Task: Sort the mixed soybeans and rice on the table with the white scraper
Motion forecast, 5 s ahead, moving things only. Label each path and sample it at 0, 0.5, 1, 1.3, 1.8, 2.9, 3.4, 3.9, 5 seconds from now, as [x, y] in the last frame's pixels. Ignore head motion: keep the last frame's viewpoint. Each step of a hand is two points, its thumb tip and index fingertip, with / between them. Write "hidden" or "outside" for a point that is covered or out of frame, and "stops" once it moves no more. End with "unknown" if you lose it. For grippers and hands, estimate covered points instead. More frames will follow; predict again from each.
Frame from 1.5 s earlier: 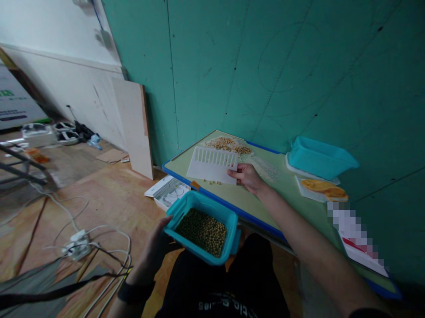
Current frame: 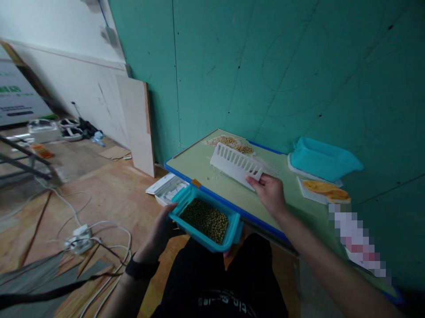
white slotted plastic scraper: [236, 165] [226, 158] [222, 162] [220, 171] [222, 178] [209, 190] [234, 145] [232, 150] [223, 155]
teal plastic tub of beans: [206, 219] [202, 220] [197, 217] [194, 212] [199, 215] [208, 228] [208, 233] [206, 231] [202, 228]
left hand: [176, 203]/[185, 208] [172, 203]/[182, 210] [168, 203]/[174, 206] [166, 199]/[173, 205] [169, 199]/[179, 203] [177, 210]/[185, 215] [178, 216]/[183, 224] [176, 217]/[182, 223] [172, 222]/[175, 216]
right hand: [243, 177]/[242, 178] [232, 166]/[234, 166] [228, 170]/[231, 169] [229, 179]/[230, 176] [231, 188]/[231, 186] [232, 200]/[218, 193] [239, 155]/[239, 153] [238, 159]/[240, 156] [230, 164]/[234, 162]

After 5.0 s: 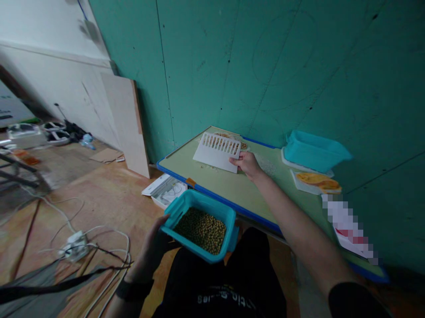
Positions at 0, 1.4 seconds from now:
white slotted plastic scraper: [217, 152] [206, 174]
teal plastic tub of beans: [199, 226] [191, 212]
left hand: [168, 222]/[171, 216] [161, 196]/[173, 200]
right hand: [224, 160]/[228, 158] [219, 185]/[214, 184]

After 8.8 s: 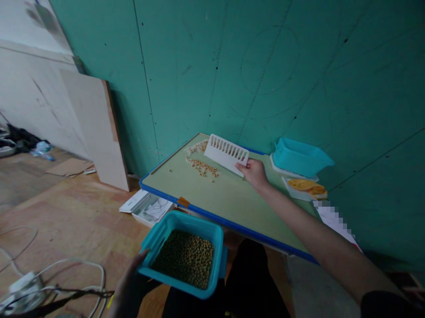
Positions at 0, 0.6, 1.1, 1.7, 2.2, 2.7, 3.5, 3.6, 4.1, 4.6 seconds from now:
white slotted plastic scraper: [226, 155] [244, 167] [246, 168] [230, 172] [220, 176] [221, 186] [225, 209] [222, 186] [211, 169] [206, 172]
teal plastic tub of beans: [183, 254] [184, 254] [185, 254] [185, 252] [187, 247] [191, 241] [209, 248] [205, 245] [172, 233] [171, 230]
left hand: [143, 255]/[147, 250] [148, 250]/[153, 248] [146, 254]/[151, 250] [146, 248]/[152, 246] [151, 239]/[156, 236] [157, 220]/[168, 224] [175, 224]/[183, 232] [170, 223]/[179, 232] [140, 218]/[146, 219] [137, 216]/[142, 219]
right hand: [234, 166]/[233, 164] [251, 178]/[250, 178] [251, 179]/[251, 178] [238, 185]/[236, 188] [231, 186]/[227, 184] [232, 193]/[231, 193] [244, 225]/[233, 220] [236, 201]/[231, 200] [223, 179]/[219, 177] [217, 182]/[214, 179]

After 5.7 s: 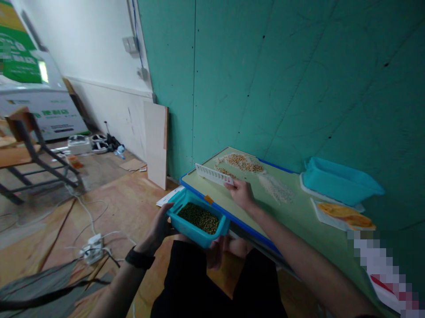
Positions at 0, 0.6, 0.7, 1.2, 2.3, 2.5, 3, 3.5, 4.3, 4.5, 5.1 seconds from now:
white slotted plastic scraper: [214, 176] [207, 188] [210, 189] [247, 167] [249, 169] [244, 171] [240, 173] [235, 177] [226, 183] [228, 183] [251, 206]
teal plastic tub of beans: [198, 218] [199, 218] [197, 218] [202, 217] [201, 219] [202, 225] [206, 223] stops
left hand: [175, 203]/[179, 207] [176, 211]/[179, 209] [173, 214]/[174, 209] [185, 209]/[185, 203] [183, 211]/[183, 210] [182, 214]/[183, 212] [185, 213]/[188, 210] [185, 214]/[188, 210] [186, 211]/[187, 208] [185, 212]/[188, 212] [186, 213]/[189, 213]
right hand: [224, 184]/[223, 184] [223, 196]/[218, 194] [224, 197]/[219, 196] [255, 178]/[254, 179] [256, 178]/[257, 177] [251, 179]/[252, 178] [248, 182]/[249, 181] [244, 185]/[244, 185] [237, 194]/[235, 194] [240, 193]/[237, 192] [265, 221]/[257, 219]

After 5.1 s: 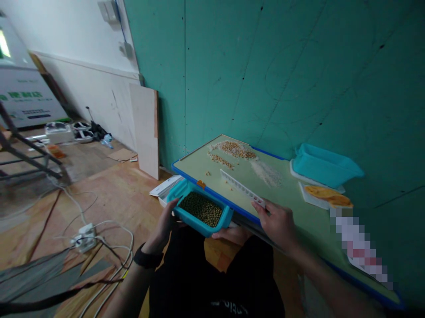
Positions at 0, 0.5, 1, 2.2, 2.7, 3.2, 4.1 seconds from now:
white slotted plastic scraper: [242, 189] [223, 171] [221, 181] [238, 164] [237, 165] [250, 168] [230, 190]
right hand: [255, 203]/[248, 201] [237, 185]/[230, 183] [235, 185]/[232, 185] [247, 174]/[246, 172] [245, 176]/[244, 174] [258, 180]/[257, 181] [244, 204]/[237, 203]

